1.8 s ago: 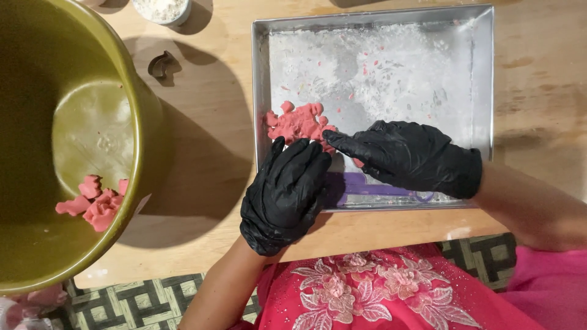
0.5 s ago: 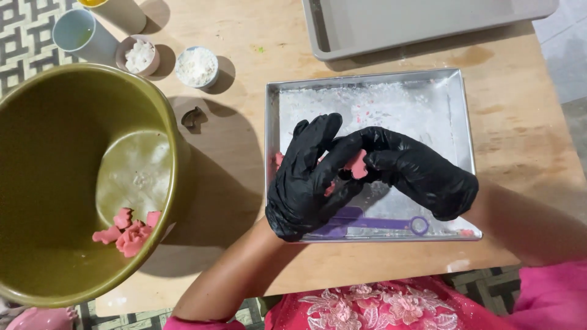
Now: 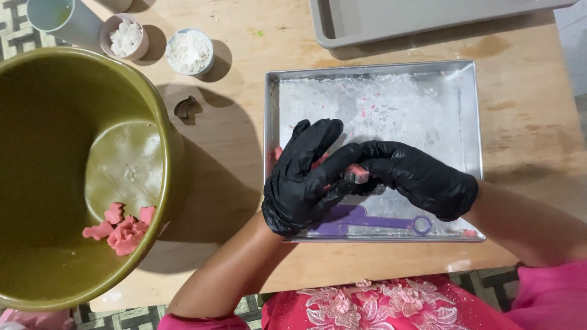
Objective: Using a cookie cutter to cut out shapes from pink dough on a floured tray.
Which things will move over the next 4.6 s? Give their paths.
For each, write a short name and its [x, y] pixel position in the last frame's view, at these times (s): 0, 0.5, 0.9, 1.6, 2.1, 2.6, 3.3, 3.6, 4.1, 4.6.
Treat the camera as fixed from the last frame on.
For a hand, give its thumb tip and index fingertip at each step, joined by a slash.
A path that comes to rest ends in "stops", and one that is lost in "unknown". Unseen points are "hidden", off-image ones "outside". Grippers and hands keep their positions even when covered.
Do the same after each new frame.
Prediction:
metal cookie cutter: [356, 174] [352, 166] [354, 164] [353, 181] [355, 187] [353, 181] [354, 189] [354, 190] [354, 193] hidden
pink dough cut-out shape: [357, 172] [353, 171] [355, 169] [354, 185] [355, 190] [353, 181] [354, 191] [354, 191] hidden hidden
left hand: [359, 177]/[354, 146] [341, 166]/[347, 141] [352, 178]/[350, 142] [362, 201]/[363, 148] [368, 190]/[368, 157] [360, 189]/[363, 154] [370, 184]/[369, 160] [370, 187]/[367, 162] [370, 192]/[365, 164] [370, 196]/[365, 166]
right hand: [351, 172]/[340, 170] [355, 168]/[347, 162] [360, 164]/[356, 160] [339, 182]/[321, 166] [349, 182]/[339, 169] [353, 189]/[342, 169] [352, 182]/[342, 167] [349, 186]/[341, 163] stops

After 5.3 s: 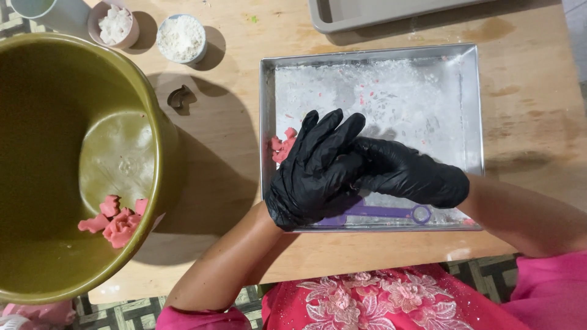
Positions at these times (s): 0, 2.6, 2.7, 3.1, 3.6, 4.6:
metal cookie cutter: hidden [311, 143] [306, 133] [266, 106] [270, 107] [295, 120]
left hand: [368, 183]/[368, 157] [339, 147]/[315, 103] [329, 144]/[300, 101] [285, 111]/[253, 81] [292, 113]/[261, 79] [313, 132]/[298, 94]

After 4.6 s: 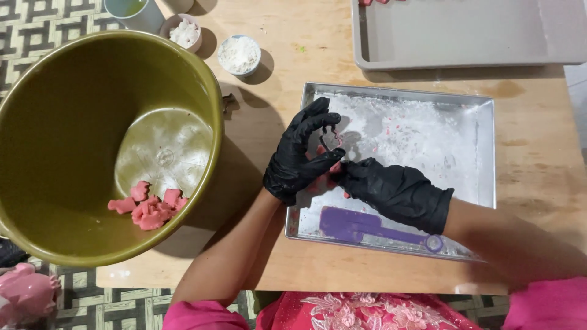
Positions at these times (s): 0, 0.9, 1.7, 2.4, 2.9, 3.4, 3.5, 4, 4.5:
small lump of pink dough: [343, 182] [383, 167] [390, 174] [384, 165] [395, 176] [372, 169] [374, 173] [377, 173] [384, 164]
right hand: [358, 203]/[346, 190] [373, 172]/[364, 164] [386, 163]/[375, 161] [365, 170]/[362, 156] [371, 175]/[378, 176] [361, 174]/[354, 157] [359, 173]/[351, 161] [368, 178]/[362, 162] [370, 169]/[359, 153]

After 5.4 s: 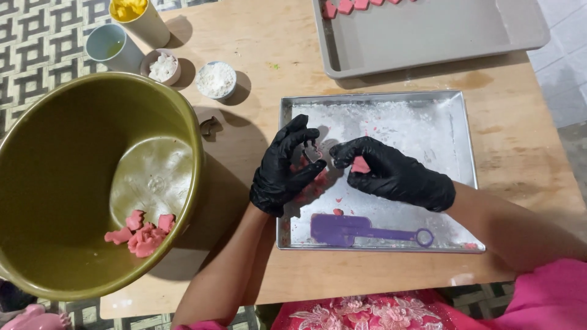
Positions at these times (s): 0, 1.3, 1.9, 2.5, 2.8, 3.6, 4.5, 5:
small lump of pink dough: [360, 165] [356, 157] [373, 163] [356, 201] [359, 192] [368, 172] [370, 171] [367, 177]
right hand: [344, 179]/[339, 162] [349, 163]/[333, 146] [351, 173]/[342, 163] [342, 214]/[328, 197] [354, 166]/[345, 169] [347, 177]/[343, 176] [345, 181]/[343, 166] [344, 184]/[343, 177]

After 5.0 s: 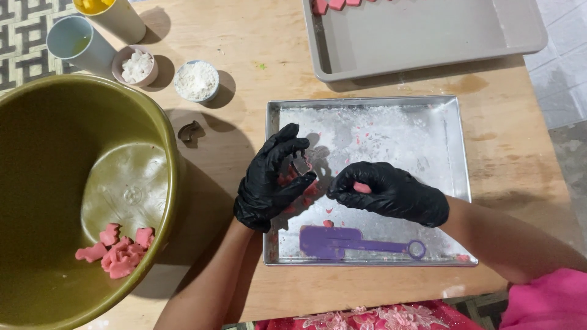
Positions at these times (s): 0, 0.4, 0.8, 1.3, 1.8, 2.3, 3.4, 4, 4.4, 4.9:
small lump of pink dough: [362, 188] [355, 187] [347, 186] [358, 179] [351, 181] [354, 190] [349, 177] [347, 182] [349, 188] [343, 189]
right hand: [338, 195]/[337, 187] [337, 188]/[337, 191] [337, 188]/[325, 177] [340, 184]/[332, 175] [338, 187]/[326, 168] [337, 194]/[327, 188] [340, 182]/[330, 164] [337, 190]/[325, 166] [340, 192]/[325, 176] [339, 190]/[324, 180]

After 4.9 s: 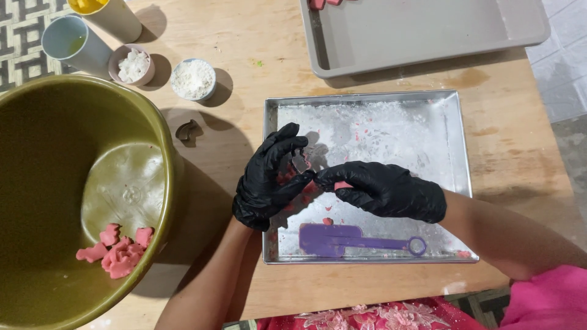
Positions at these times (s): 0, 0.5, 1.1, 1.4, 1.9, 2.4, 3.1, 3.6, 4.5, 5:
small lump of pink dough: [342, 186] [347, 185] [343, 187] [344, 180] [341, 170] [346, 177] [348, 171] stops
right hand: [338, 187]/[323, 178] [335, 191]/[323, 177] [337, 188]/[323, 179] [336, 185]/[322, 166] [339, 175]/[321, 151] [337, 189]/[325, 159] [336, 185]/[322, 178] [341, 173]/[330, 150] [342, 174]/[332, 152] [339, 174]/[327, 154]

